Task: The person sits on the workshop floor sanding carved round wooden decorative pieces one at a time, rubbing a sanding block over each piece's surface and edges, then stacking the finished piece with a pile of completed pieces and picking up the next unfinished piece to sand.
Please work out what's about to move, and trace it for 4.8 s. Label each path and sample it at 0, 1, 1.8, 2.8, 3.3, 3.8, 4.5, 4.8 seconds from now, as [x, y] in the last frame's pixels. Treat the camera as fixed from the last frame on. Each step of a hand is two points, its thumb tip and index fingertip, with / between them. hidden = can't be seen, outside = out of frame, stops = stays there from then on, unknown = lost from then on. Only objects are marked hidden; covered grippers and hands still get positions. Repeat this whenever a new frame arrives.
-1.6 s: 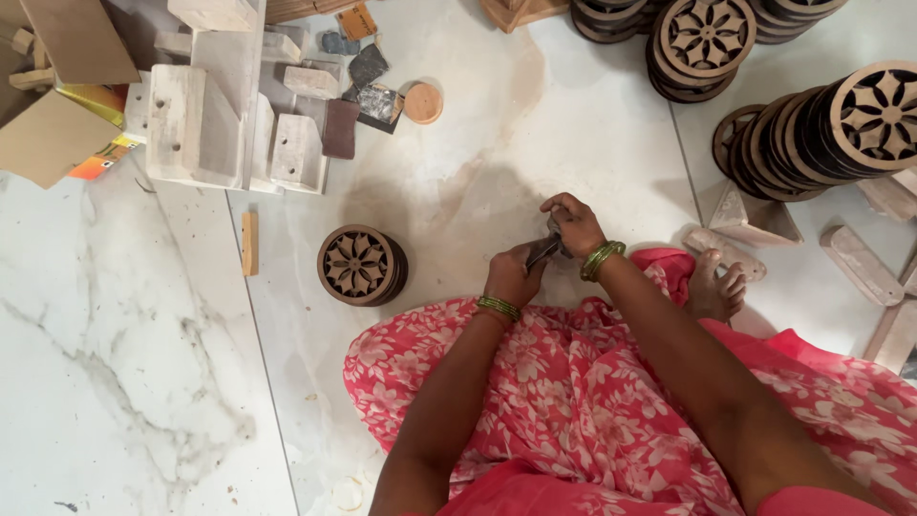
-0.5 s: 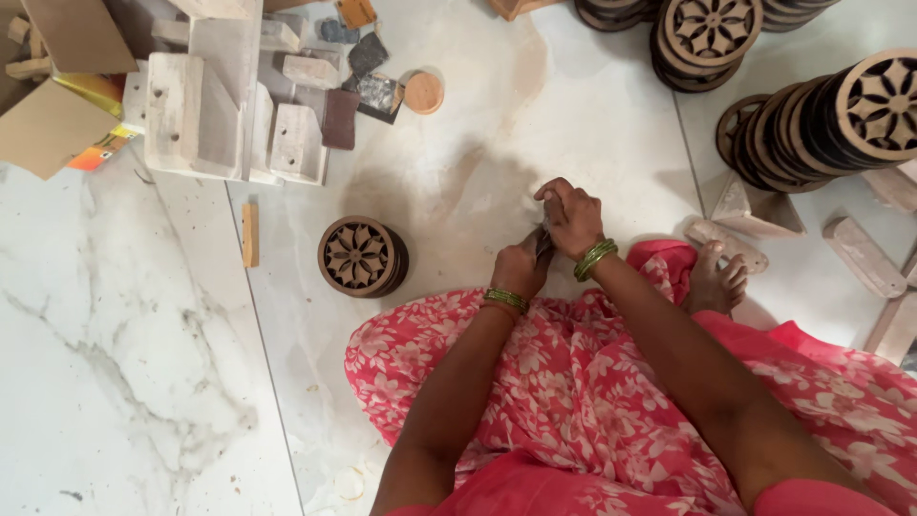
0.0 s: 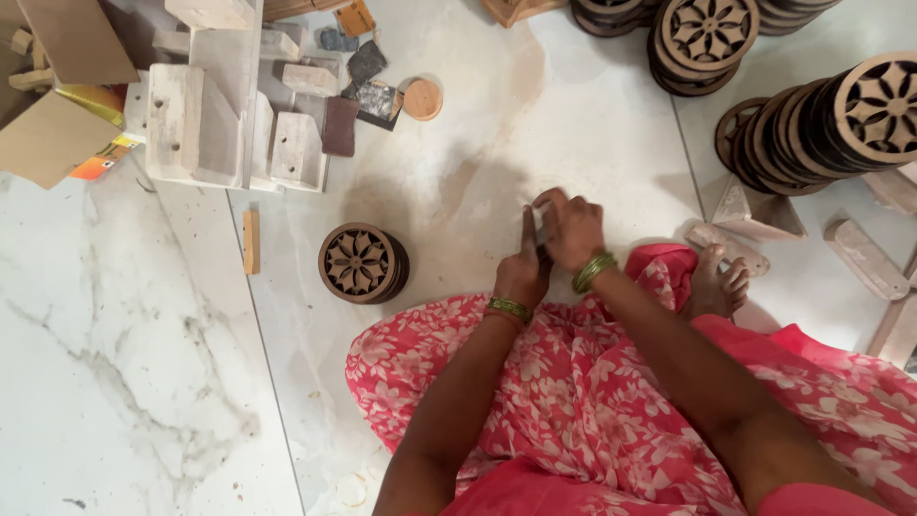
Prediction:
crumpled grey sanding pad: [543, 221] [570, 212] [572, 211] [552, 227] [557, 220] [561, 219] [568, 224] [544, 222]
left hand: [550, 252]/[520, 209] [550, 252]/[550, 232] [554, 257]/[545, 233] [552, 259]/[551, 254] [551, 256]/[545, 239] stops
right hand: [554, 202]/[549, 202] [563, 188]/[550, 194] [578, 177]/[564, 188] [560, 214]/[552, 214] [564, 200]/[552, 202] [564, 194]/[552, 201] [584, 186]/[571, 195] [561, 200]/[546, 203]

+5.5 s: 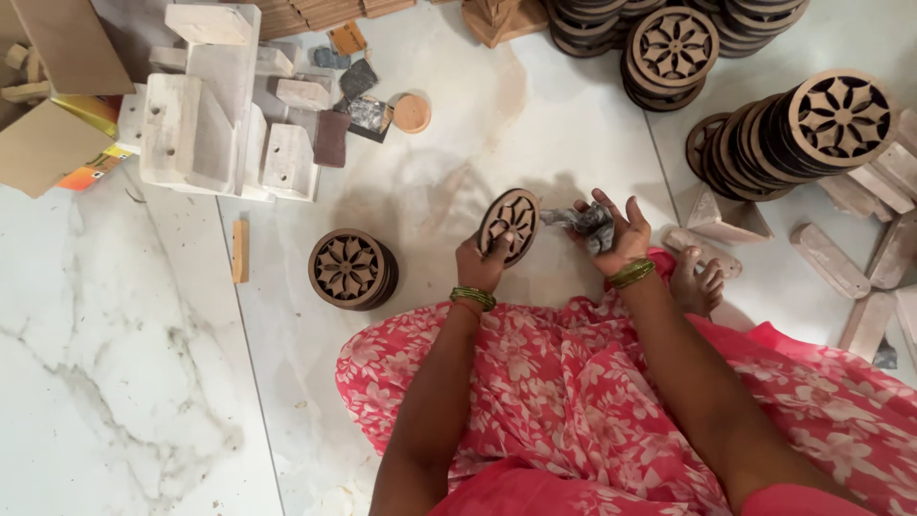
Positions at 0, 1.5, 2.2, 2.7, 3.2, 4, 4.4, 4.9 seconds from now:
round carved wooden disc with flower pattern: [509, 228] [504, 229] [541, 254] [548, 255] [533, 263] [543, 255] [525, 251] [524, 235]
crumpled grey sanding pad: [590, 222] [508, 245] [554, 229] [564, 221] [530, 236] [559, 221] [518, 250] [564, 234]
left hand: [510, 234]/[502, 232] [437, 215]/[492, 182] [500, 226]/[534, 198] [515, 231]/[546, 207] [505, 233]/[536, 207] [508, 233]/[532, 200] [492, 226]/[521, 200] [471, 221]/[498, 185]
right hand: [634, 187]/[591, 184] [507, 262]/[496, 239] [536, 226]/[547, 224] [542, 218]/[552, 216] [530, 234]/[537, 233] [543, 220]/[552, 216] [524, 236]/[528, 235] [577, 197]/[562, 197]

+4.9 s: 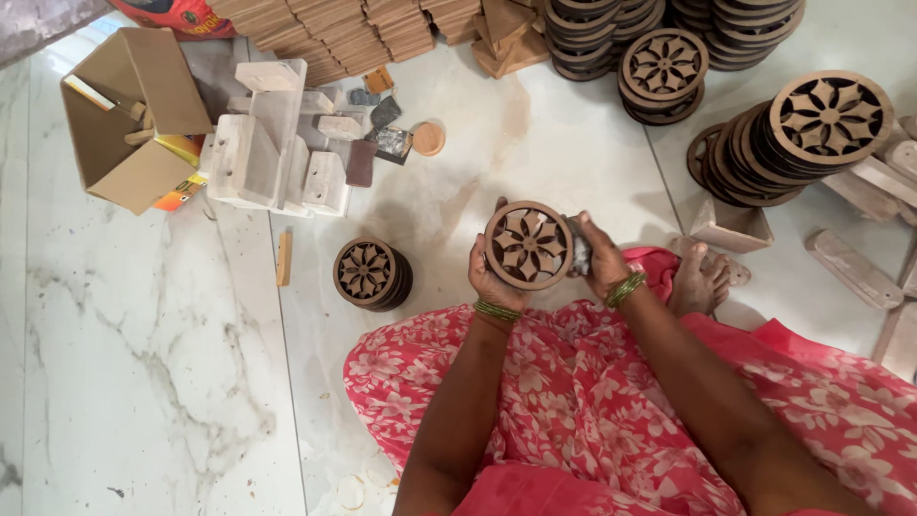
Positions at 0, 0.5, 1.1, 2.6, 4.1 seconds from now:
round carved wooden disc with flower pattern: [529, 245] [527, 241] [533, 258] [508, 240] [545, 232]
crumpled grey sanding pad: [577, 248] [520, 271] [521, 274] [538, 257] [599, 202]
left hand: [478, 231]/[505, 200] [477, 233]/[519, 209] [488, 238]/[522, 208] [462, 230]/[485, 195] [498, 214]/[535, 194]
right hand: [588, 212]/[576, 213] [517, 273]/[526, 251] [526, 269]/[527, 254] [540, 260]/[541, 248] [601, 219]/[593, 189]

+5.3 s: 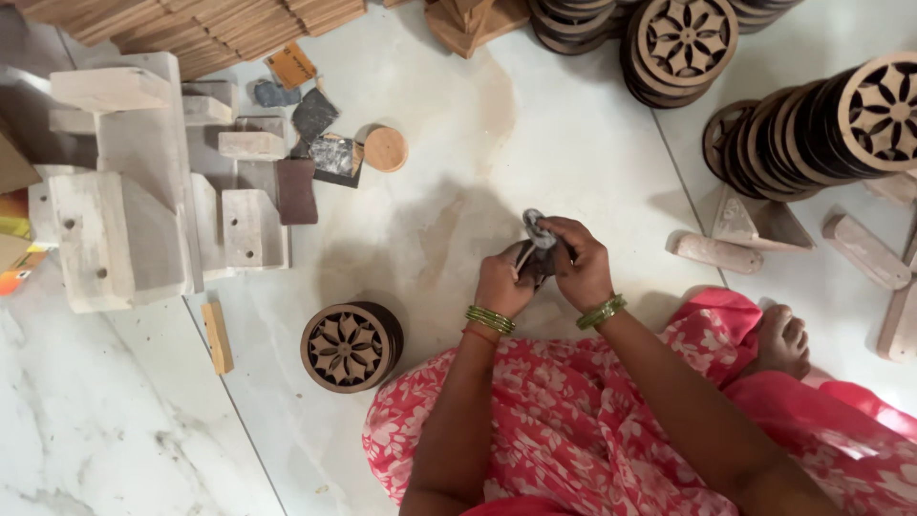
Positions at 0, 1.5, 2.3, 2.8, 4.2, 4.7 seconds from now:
round carved wooden disc with flower pattern: [534, 261] [545, 251] [548, 244] [546, 248] [550, 245] [540, 262]
crumpled grey sanding pad: [540, 229] [576, 245] [574, 225] [563, 220] [572, 218] [528, 245]
right hand: [558, 241]/[543, 223] [573, 242]/[566, 230] [574, 227]/[565, 216] [574, 225]/[562, 210] [580, 221]/[568, 211] [563, 232]/[541, 231]

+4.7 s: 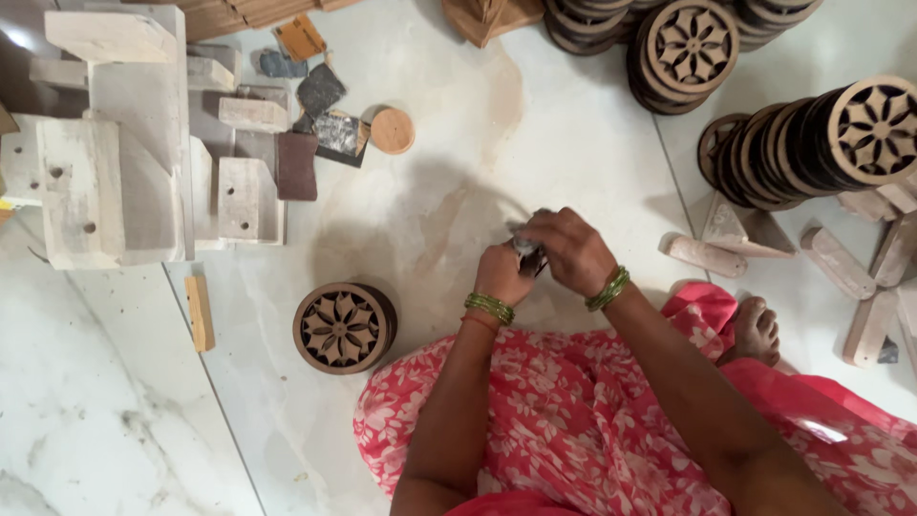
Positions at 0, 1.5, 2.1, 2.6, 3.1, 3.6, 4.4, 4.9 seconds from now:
round carved wooden disc with flower pattern: [532, 259] [539, 249] [535, 255] [549, 244] [543, 245] [544, 242] [537, 254] [548, 242]
crumpled grey sanding pad: [523, 241] [541, 224] [524, 242] [567, 214] [556, 219] [564, 220] [538, 237] [568, 212]
left hand: [539, 257]/[535, 249] [537, 260]/[538, 240] [540, 263]/[534, 253] [548, 267]/[542, 239] [541, 262]/[544, 235] [551, 261]/[543, 237] [544, 258]/[542, 248] [548, 259]/[547, 228]
right hand: [558, 230]/[537, 227] [572, 225]/[552, 217] [560, 233]/[540, 229] [578, 228]/[564, 210] [571, 227]/[560, 210] [578, 231]/[566, 213] [570, 239]/[544, 224] [578, 229]/[563, 204]

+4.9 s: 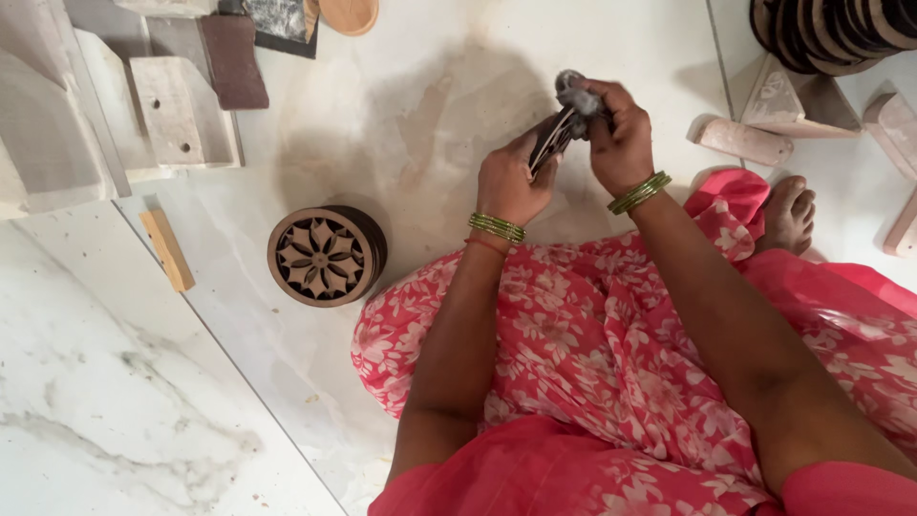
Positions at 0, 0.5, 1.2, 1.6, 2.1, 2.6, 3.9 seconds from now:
round carved wooden disc with flower pattern: [553, 140] [555, 136] [553, 137] [547, 130] [287, 253] [299, 279] [332, 293]
crumpled grey sanding pad: [577, 97] [578, 97] [570, 102] [614, 114] [778, 151] [692, 192] [798, 256]
left hand: [554, 158]/[553, 120] [551, 157]/[553, 125] [555, 157]/[555, 126] [525, 142]/[536, 97] [327, 220]/[302, 174] [386, 222]/[291, 171] [664, 268]/[690, 237]
right hand: [589, 118]/[572, 87] [600, 120]/[580, 88] [605, 128]/[576, 102] [629, 123]/[599, 98] [791, 147]/[747, 130] [747, 192]/[673, 180] [857, 258]/[770, 244]

